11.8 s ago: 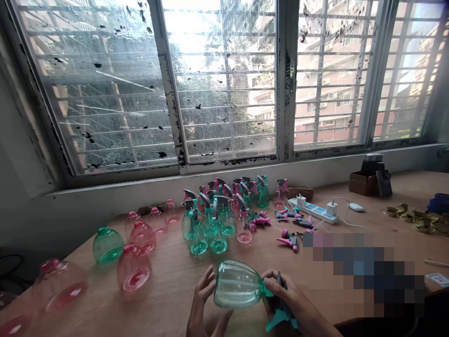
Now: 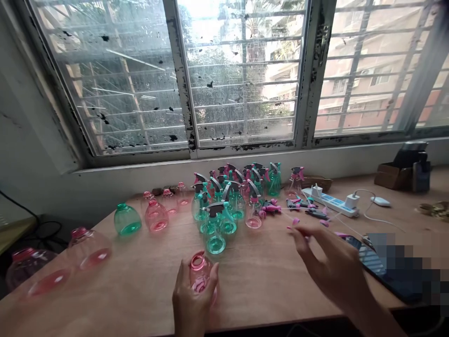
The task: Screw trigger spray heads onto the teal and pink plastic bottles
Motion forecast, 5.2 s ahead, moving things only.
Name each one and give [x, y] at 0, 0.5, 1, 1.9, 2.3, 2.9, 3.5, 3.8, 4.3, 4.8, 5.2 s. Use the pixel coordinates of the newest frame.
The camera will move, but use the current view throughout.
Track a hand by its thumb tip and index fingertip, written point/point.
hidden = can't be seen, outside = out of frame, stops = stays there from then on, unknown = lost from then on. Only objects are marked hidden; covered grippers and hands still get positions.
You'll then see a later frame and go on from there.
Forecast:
pink plastic bottle: [201, 274] [212, 270] [208, 266] [210, 264] [230, 269] [231, 265] [238, 275] [239, 277] [240, 283] stops
pink and grey trigger spray head: hidden [297, 235] [293, 260] [288, 296] [297, 277] [278, 263] [286, 266] [286, 268] stops
left hand: [215, 261]/[202, 254] [224, 281]/[204, 255] [208, 272]/[195, 250] [204, 275]/[200, 247] [220, 282]/[224, 254] [229, 271]/[212, 246] [226, 275]/[217, 254] [227, 283]/[216, 249] [229, 289]/[220, 251] [226, 285]/[221, 252] [236, 304]/[219, 251]
right hand: [293, 238]/[288, 227] [294, 240]/[292, 230] [290, 269]/[287, 241] [297, 317]/[275, 273] [287, 277]/[276, 273] [264, 260]/[257, 261] [269, 267]/[267, 268] [268, 273]/[267, 264] [269, 269]/[269, 273] [267, 273]/[266, 275] [268, 272]/[266, 269]

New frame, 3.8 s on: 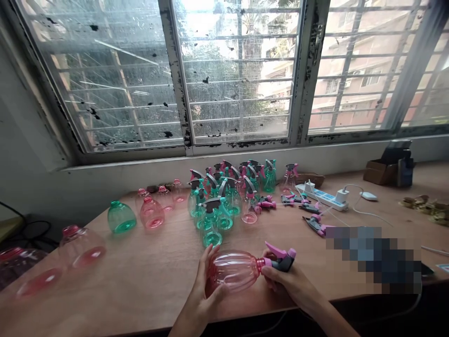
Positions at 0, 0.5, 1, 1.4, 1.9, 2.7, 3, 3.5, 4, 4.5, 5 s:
pink plastic bottle: [235, 271] [236, 276] [234, 276] [236, 279] [236, 279] [234, 285] [236, 282] [238, 278] [236, 280] [238, 274] [235, 280]
pink and grey trigger spray head: [281, 260] [281, 259] [280, 262] [280, 262] [281, 261] [278, 273] [279, 263] [281, 259] [280, 263] [282, 255] [278, 263]
left hand: [224, 276]/[212, 245] [225, 283]/[217, 247] [223, 279]/[217, 248] [232, 296]/[215, 247] [226, 282]/[216, 246] [211, 270]/[215, 249] [225, 287]/[219, 252] [237, 302]/[225, 252] [224, 281]/[218, 249] [232, 293]/[219, 249] [215, 271]/[214, 249]
right hand: [263, 266]/[262, 258] [264, 262]/[264, 266] [262, 266]/[261, 268] [263, 265]/[261, 262] [262, 264]/[263, 268] [258, 279]/[263, 279] [261, 266]/[262, 272] [265, 260]/[260, 256] [260, 268]/[262, 267] [266, 259]/[264, 260] [262, 269]/[258, 264]

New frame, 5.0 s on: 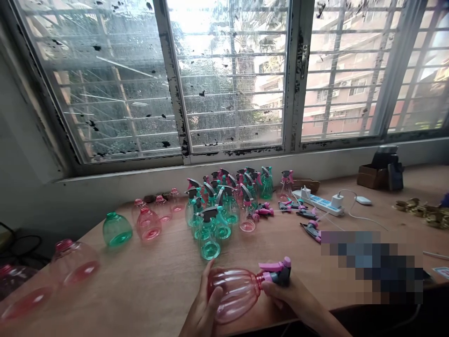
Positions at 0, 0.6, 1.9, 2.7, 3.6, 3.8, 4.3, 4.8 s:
pink plastic bottle: [234, 293] [235, 294] [233, 296] [234, 288] [237, 284] [236, 283] [234, 286] [233, 292]
left hand: [214, 283]/[212, 261] [231, 312]/[217, 260] [215, 287]/[213, 264] [222, 296]/[214, 260] [224, 299]/[214, 260] [231, 308]/[216, 258] [224, 297]/[215, 260] [212, 286]/[213, 260]
right hand: [262, 280]/[258, 275] [262, 275]/[254, 261] [260, 290]/[256, 278] [263, 280]/[256, 261] [265, 275]/[260, 263] [265, 276]/[258, 261] [264, 278]/[256, 260] [262, 286]/[257, 270]

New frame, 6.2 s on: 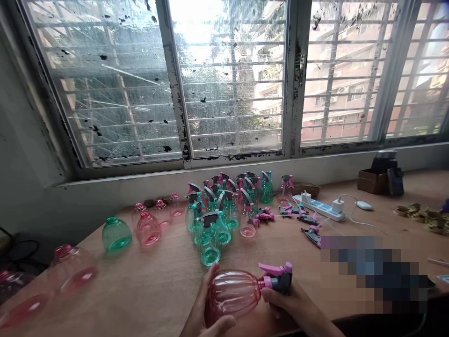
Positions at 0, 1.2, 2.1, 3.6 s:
left hand: [226, 313]/[216, 267] [226, 311]/[215, 265] [216, 292]/[213, 265] [210, 289]/[213, 266]

